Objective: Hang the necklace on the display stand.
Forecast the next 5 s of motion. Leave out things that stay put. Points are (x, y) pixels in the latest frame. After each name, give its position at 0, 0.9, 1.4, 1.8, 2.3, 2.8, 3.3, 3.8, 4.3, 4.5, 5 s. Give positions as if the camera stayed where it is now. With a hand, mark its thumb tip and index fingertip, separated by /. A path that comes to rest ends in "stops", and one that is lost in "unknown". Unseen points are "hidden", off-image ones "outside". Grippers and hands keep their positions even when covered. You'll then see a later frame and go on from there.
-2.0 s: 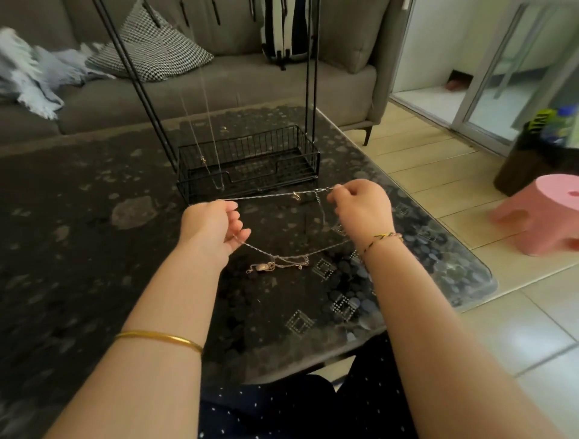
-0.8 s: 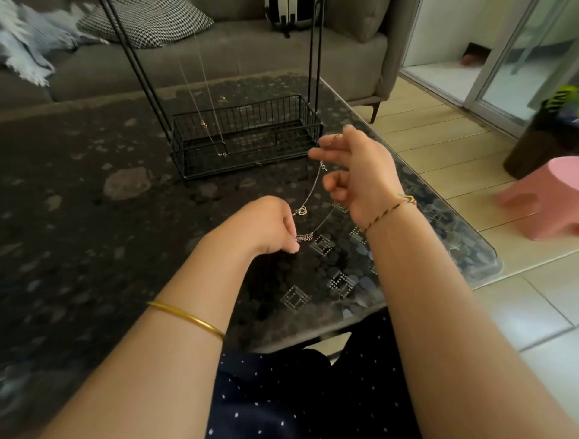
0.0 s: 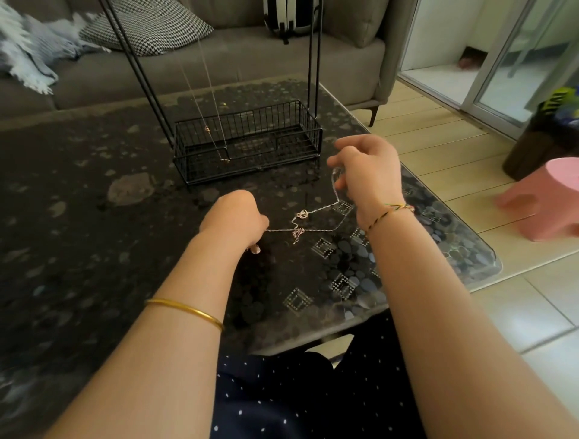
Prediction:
silver necklace with small ring pendant: (321, 209) (301, 221) (309, 222) (314, 213) (313, 219) (307, 216) (318, 223) (307, 216) (303, 216) (302, 217) (301, 212)
thin necklace with oval pendant: (276, 233) (262, 211) (259, 225) (272, 225) stops
left hand: (260, 217)/(254, 228) (221, 161)/(233, 156) (249, 187)/(259, 196) (303, 204)/(306, 179) (300, 169)/(305, 171) (291, 172)/(297, 167) (314, 172)/(328, 193) (300, 148)/(311, 154) (308, 156)/(306, 157) (294, 151)/(295, 151) (289, 145)/(282, 138)
right hand: (346, 157)/(335, 144) (308, 231)/(312, 227) (321, 194)/(320, 204) (327, 171)/(312, 167) (343, 162)/(330, 168) (325, 162)/(326, 166) (321, 150)/(313, 162) (308, 161)/(303, 172) (315, 176)/(314, 187) (311, 168)/(311, 177) (325, 140)/(322, 147)

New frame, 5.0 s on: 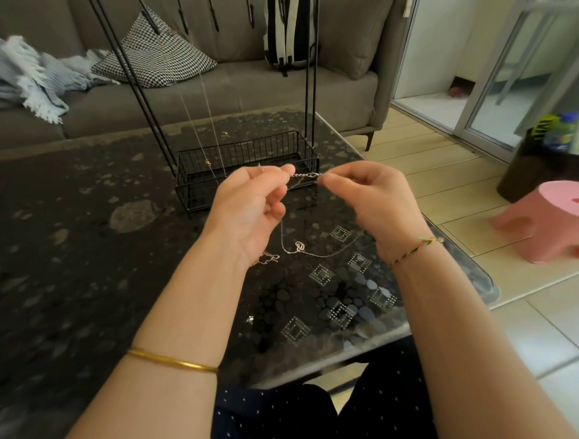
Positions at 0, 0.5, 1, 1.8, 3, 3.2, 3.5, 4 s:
silver necklace with small ring pendant: (299, 243) (315, 191) (305, 136) (247, 88) (247, 110) (245, 103) (245, 98) (245, 98)
left hand: (288, 178)/(280, 171) (288, 93)/(283, 73) (242, 43)/(267, 33) outside (211, 28)/(203, 23) (214, 30)/(202, 18) (213, 72)/(220, 59) (255, 251)/(245, 240)
right hand: (322, 173)/(319, 180) (335, 80)/(330, 89) (313, 24)/(304, 41) outside (268, 16)/(267, 15) (269, 14)/(269, 18) (287, 73)/(286, 82) (301, 255)/(296, 249)

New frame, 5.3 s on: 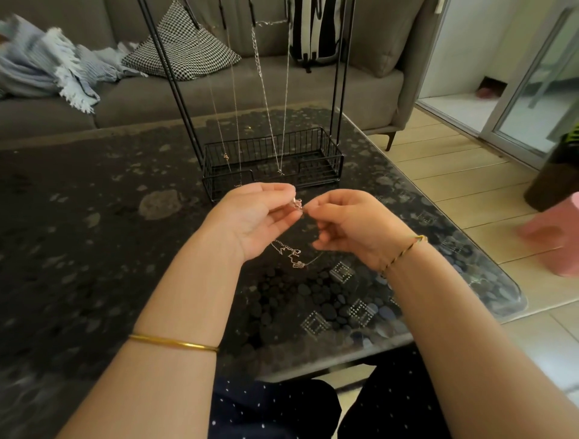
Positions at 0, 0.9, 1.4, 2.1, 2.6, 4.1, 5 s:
thin necklace with oval pendant: (291, 249) (295, 253) (295, 238) (302, 248) (301, 235) (333, 260) (345, 254)
left hand: (298, 193)/(296, 188) (306, 196)/(308, 193) (287, 188)/(297, 190) (319, 188)/(324, 188) (294, 230)/(301, 232) (305, 222)/(319, 224) (286, 224)/(302, 223)
right hand: (306, 209)/(302, 212) (311, 196)/(308, 199) (351, 181)/(347, 179) (321, 184)/(314, 207) (360, 208)/(372, 230) (313, 234)/(304, 235) (338, 228)/(335, 235)

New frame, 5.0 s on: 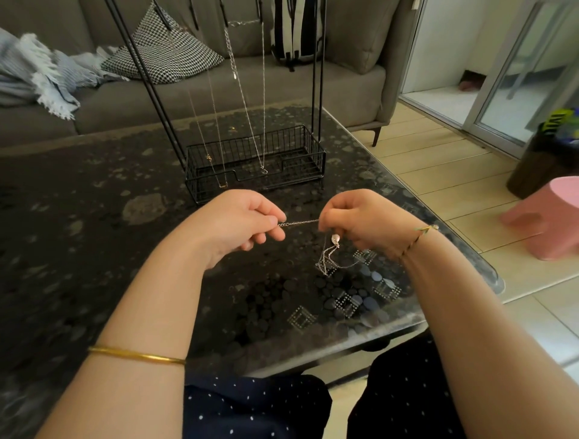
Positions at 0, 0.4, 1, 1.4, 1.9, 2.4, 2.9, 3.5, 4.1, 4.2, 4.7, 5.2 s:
left hand: (269, 221)/(285, 219) (286, 220)/(309, 220) (314, 218)/(315, 219) (304, 213)/(310, 216) (303, 191)/(310, 188) (295, 185)/(303, 191) (295, 183)/(303, 192) (294, 187)/(303, 192) (260, 178)/(290, 172) (263, 183)/(293, 174) (268, 183)/(292, 182) (281, 180)/(294, 186)
right hand: (320, 223)/(317, 230) (338, 203)/(332, 185) (331, 206)/(327, 185) (307, 207)/(306, 204) (310, 194)/(308, 204) (304, 196)/(303, 205) (307, 196)/(304, 207) (306, 201)/(304, 210) (307, 188)/(301, 199) (305, 188)/(300, 198) (311, 186)/(301, 194) (305, 183)/(297, 192)

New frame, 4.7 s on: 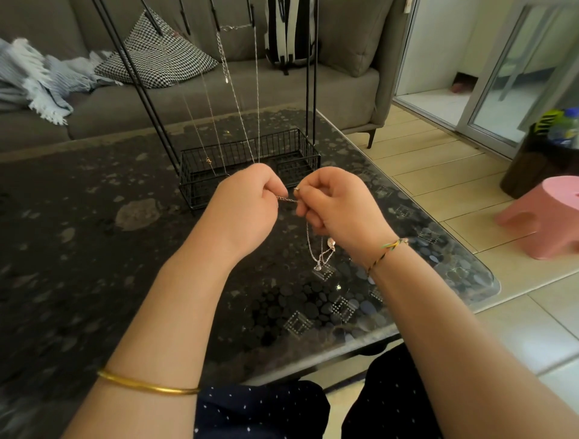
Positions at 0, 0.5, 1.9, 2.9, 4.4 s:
thin necklace with oval pendant: (317, 249) (315, 251) (312, 255) (313, 191) (292, 91)
left hand: (261, 187)/(286, 186) (275, 184)/(289, 190) (274, 177)/(273, 191) (311, 107)/(315, 118) (277, 12)/(267, 13)
right hand: (305, 189)/(296, 198) (299, 187)/(291, 196) (291, 181)/(289, 183) (309, 103)/(303, 106) (302, 34)/(298, 44)

